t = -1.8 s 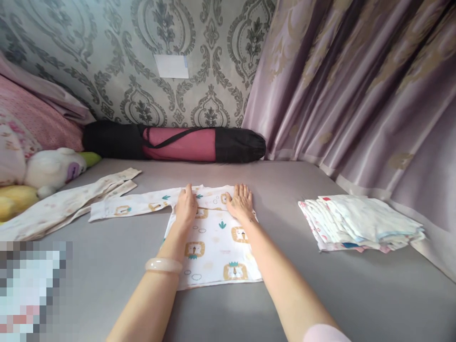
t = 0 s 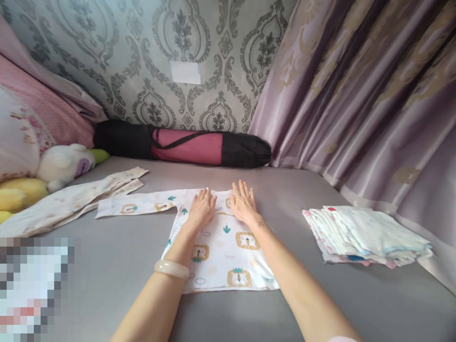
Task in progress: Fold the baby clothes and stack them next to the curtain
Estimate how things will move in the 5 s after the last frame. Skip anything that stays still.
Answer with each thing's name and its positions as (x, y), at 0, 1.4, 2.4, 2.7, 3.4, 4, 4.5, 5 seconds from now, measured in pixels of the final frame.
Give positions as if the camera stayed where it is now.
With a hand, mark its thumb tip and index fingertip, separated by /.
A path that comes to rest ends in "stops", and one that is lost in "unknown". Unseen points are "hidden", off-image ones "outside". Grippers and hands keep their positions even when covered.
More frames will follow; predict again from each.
white lion-print baby shirt: (219, 237) (217, 233) (210, 234) (216, 238) (217, 235) stops
left hand: (214, 198)/(210, 191) (119, 192)/(112, 186) (168, 160)/(169, 149) unknown
right hand: (232, 197)/(235, 186) (181, 211)/(176, 209) (205, 187)/(201, 182) (240, 184)/(223, 188) (238, 199)/(237, 193) (247, 200)/(247, 190) stops

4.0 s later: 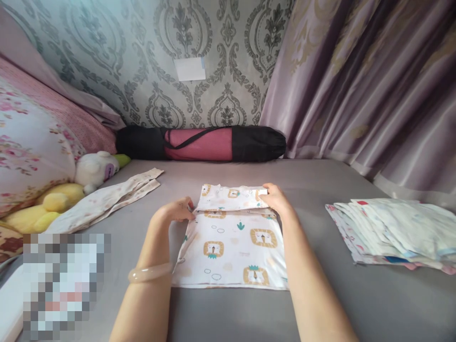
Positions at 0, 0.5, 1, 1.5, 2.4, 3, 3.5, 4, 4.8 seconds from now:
left hand: (193, 219)/(194, 210) (205, 192)/(202, 196) (201, 193)/(200, 196) (213, 192)/(216, 189) (221, 197)/(211, 188) (217, 205)/(211, 189) (208, 244)/(213, 222) (216, 241)/(220, 226) (209, 309)/(226, 282)
right hand: (261, 197)/(261, 186) (263, 197)/(262, 187) (262, 194)/(261, 187) (238, 194)/(233, 185) (242, 200)/(252, 190) (256, 201)/(252, 195) (254, 248)/(248, 228) (254, 240)/(244, 230) (257, 338)/(237, 297)

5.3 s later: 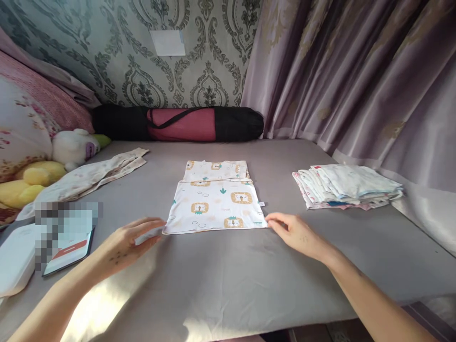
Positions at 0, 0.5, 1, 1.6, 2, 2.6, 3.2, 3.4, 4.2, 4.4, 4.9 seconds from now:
white lion-print baby shirt: (217, 196) (217, 195) (216, 194) (216, 194) (217, 211) (217, 190) stops
left hand: (158, 238)/(169, 226) (163, 233)/(176, 232) (159, 225)/(173, 217) (161, 226)/(175, 221) (160, 249)/(169, 252) (178, 179)/(179, 182) (184, 173)/(184, 171) (185, 172)/(185, 171) (209, 181)/(211, 174) (216, 184)/(214, 175) (207, 185)/(197, 175)
right hand: (271, 225)/(264, 228) (264, 229)/(259, 216) (267, 214)/(260, 215) (271, 217)/(259, 219) (279, 241)/(269, 248) (256, 178)/(256, 181) (251, 172)/(253, 173) (250, 172)/(253, 174) (228, 179)/(223, 175) (218, 186)/(214, 176) (227, 187)/(225, 177)

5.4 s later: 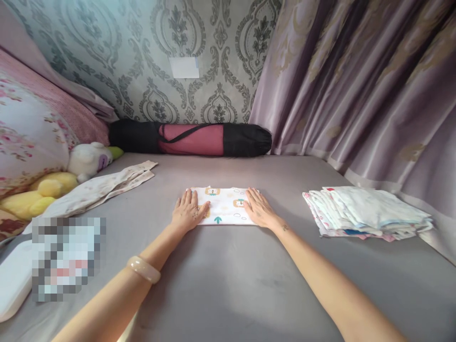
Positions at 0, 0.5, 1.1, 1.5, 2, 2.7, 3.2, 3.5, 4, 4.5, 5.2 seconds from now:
white lion-print baby shirt: (224, 206) (224, 206) (224, 206) (224, 206) (224, 206) (224, 206) (224, 206) (224, 206) (222, 207) (225, 186) (225, 212)
left hand: (207, 204)/(194, 192) (223, 204)/(221, 192) (218, 200)/(215, 190) (214, 199)/(209, 188) (209, 199)/(202, 189) (200, 202)/(195, 191) (223, 205)/(223, 194) (219, 197)/(220, 192) (202, 192)/(202, 191) (198, 171)/(196, 171) (206, 207)/(210, 204)
right hand: (245, 203)/(247, 191) (227, 205)/(225, 192) (221, 202)/(219, 191) (230, 199)/(230, 187) (239, 199)/(241, 187) (248, 200)/(250, 190) (226, 206)/(224, 193) (231, 198)/(226, 192) (246, 194)/(244, 189) (261, 177)/(257, 174) (256, 219)/(243, 220)

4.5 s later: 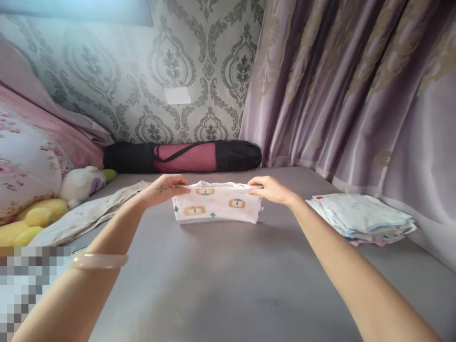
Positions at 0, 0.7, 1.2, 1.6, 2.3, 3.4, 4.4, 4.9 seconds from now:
white lion-print baby shirt: (217, 202) (219, 229) (218, 230) (218, 230) (218, 230) (218, 230) (214, 231) (233, 217)
left hand: (190, 189)/(189, 189) (199, 225)/(204, 221) (216, 222)/(215, 213) (210, 224)/(209, 214) (220, 228)/(217, 215) (196, 228)/(194, 215) unknown
right hand: (251, 191)/(247, 189) (250, 233)/(237, 236) (220, 223)/(218, 211) (216, 225)/(214, 213) (224, 225)/(223, 212) (242, 223)/(245, 210) (252, 222)/(255, 229) (272, 221)/(267, 214)

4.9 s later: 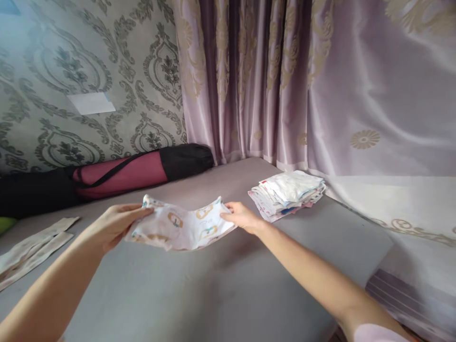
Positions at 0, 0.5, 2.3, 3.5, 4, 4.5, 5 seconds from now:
white lion-print baby shirt: (182, 226) (284, 176) (283, 186) (250, 189) stops
cream baby pants: (30, 252) (30, 252) (30, 252) (30, 252) (30, 252) outside outside

